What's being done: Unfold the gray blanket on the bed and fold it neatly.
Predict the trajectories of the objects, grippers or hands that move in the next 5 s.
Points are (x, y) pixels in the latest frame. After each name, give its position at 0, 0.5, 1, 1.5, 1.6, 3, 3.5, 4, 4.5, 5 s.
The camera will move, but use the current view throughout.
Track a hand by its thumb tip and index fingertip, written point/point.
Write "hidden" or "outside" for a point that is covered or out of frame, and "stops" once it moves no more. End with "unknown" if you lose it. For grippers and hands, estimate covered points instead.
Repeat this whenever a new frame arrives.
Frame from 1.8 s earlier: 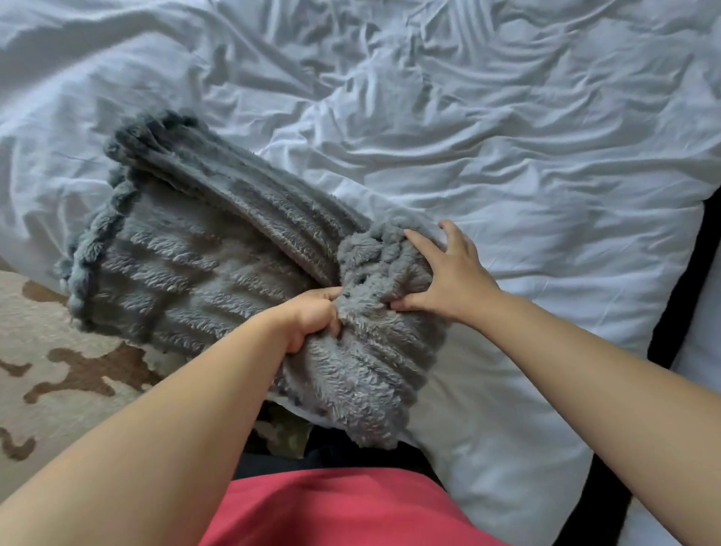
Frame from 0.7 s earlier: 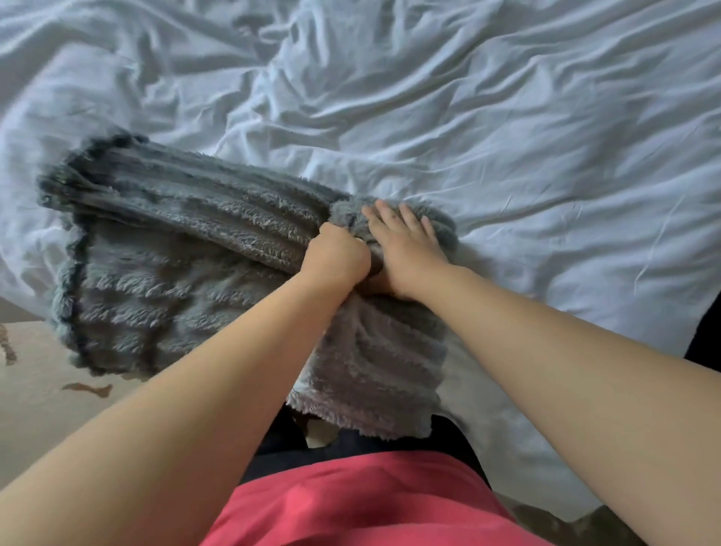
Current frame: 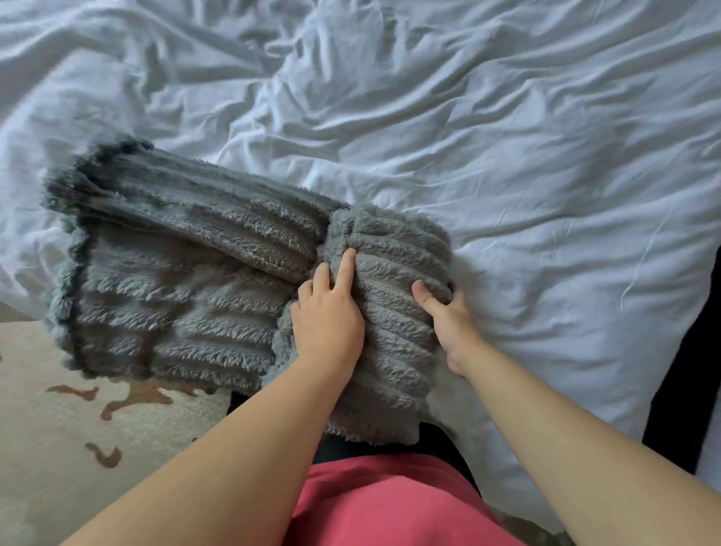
gray ribbed fleece blanket: (259, 290) (249, 294) (167, 284) (2, 297) outside (121, 270) (125, 264) (135, 268) (75, 267) (63, 274)
left hand: (338, 293)/(341, 242) (280, 276)/(288, 231) (164, 282)/(184, 284) outside outside (54, 285)/(55, 281) (64, 285)/(61, 283) (64, 287)/(58, 283) outside outside
right hand: (405, 281)/(424, 278) (334, 300)/(346, 298) (114, 296)/(215, 245) outside outside (70, 205)/(76, 186) (79, 207)/(86, 188) (75, 206)/(82, 187) (12, 139)/(24, 111) (134, 192)/(204, 191)

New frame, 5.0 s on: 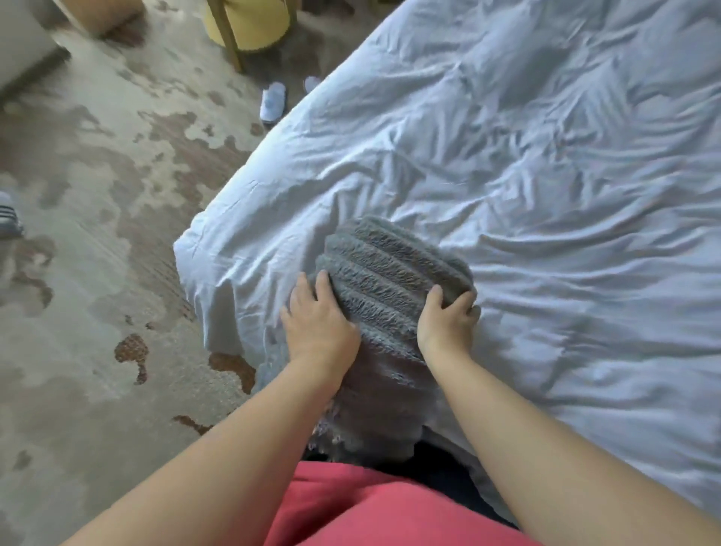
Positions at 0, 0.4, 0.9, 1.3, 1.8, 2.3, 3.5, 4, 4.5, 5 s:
gray ribbed fleece blanket: (381, 335) (376, 340) (379, 317) (378, 323) (374, 328) (356, 328) (382, 330) (363, 333) (368, 331) (369, 335)
left hand: (337, 316)/(317, 266) (405, 259)/(406, 226) (387, 278)/(389, 260) (392, 270)/(392, 256) (391, 268)/(390, 253) (399, 252)/(398, 239) (399, 315)/(430, 312) (411, 301)/(462, 288) (399, 287)/(433, 252) (399, 290)/(392, 293)
right hand: (441, 284)/(473, 287) (445, 283)/(477, 290) (417, 290)/(446, 298) (426, 286)/(453, 296) (421, 287)/(449, 293) (430, 314)/(464, 325) (378, 357)/(401, 375) (372, 391)/(411, 430) (364, 391)/(353, 404) (348, 406)/(340, 393)

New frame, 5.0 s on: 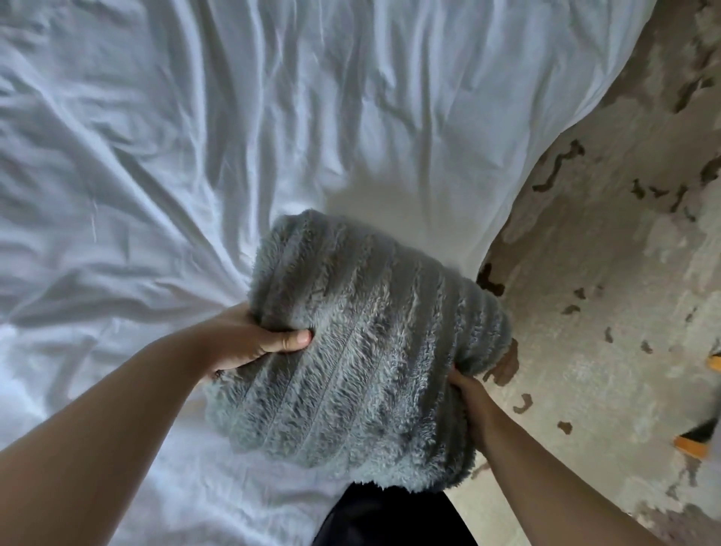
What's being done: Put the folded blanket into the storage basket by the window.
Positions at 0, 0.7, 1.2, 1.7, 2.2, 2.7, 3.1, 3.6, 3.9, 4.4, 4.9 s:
gray ribbed fleece blanket: (360, 355) outside hidden hidden hidden hidden hidden hidden hidden hidden outside
left hand: (312, 339)/(304, 330) outside unknown
right hand: (437, 365)/(423, 376) outside unknown

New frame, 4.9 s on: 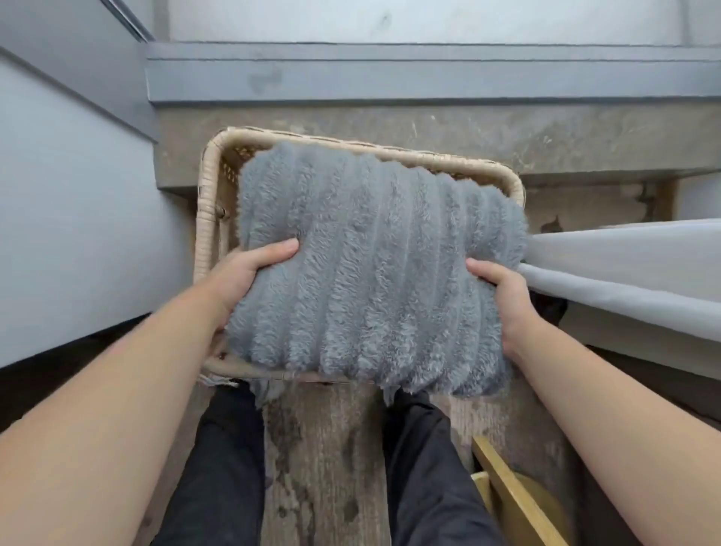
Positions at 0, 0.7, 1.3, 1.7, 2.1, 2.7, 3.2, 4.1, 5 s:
gray ribbed fleece blanket: (375, 268) (353, 247) (350, 250) (348, 245) (348, 245) (361, 258) (353, 264) (357, 269) (372, 316)
left hand: (294, 251)/(310, 251) (301, 241)/(270, 227) (332, 250)/(321, 214) (332, 240)/(322, 212) (334, 241)/(325, 215) (318, 206)/(321, 218) (317, 235)/(310, 234) (329, 317)/(321, 221) (350, 352)/(337, 277)
right hand: (458, 272)/(445, 273) (408, 246)/(409, 250) (367, 254)/(380, 219) (365, 247)/(377, 217) (366, 241)/(377, 219) (410, 219)/(409, 221) (390, 246)/(398, 250) (378, 315)/(396, 224) (386, 348)/(414, 278)

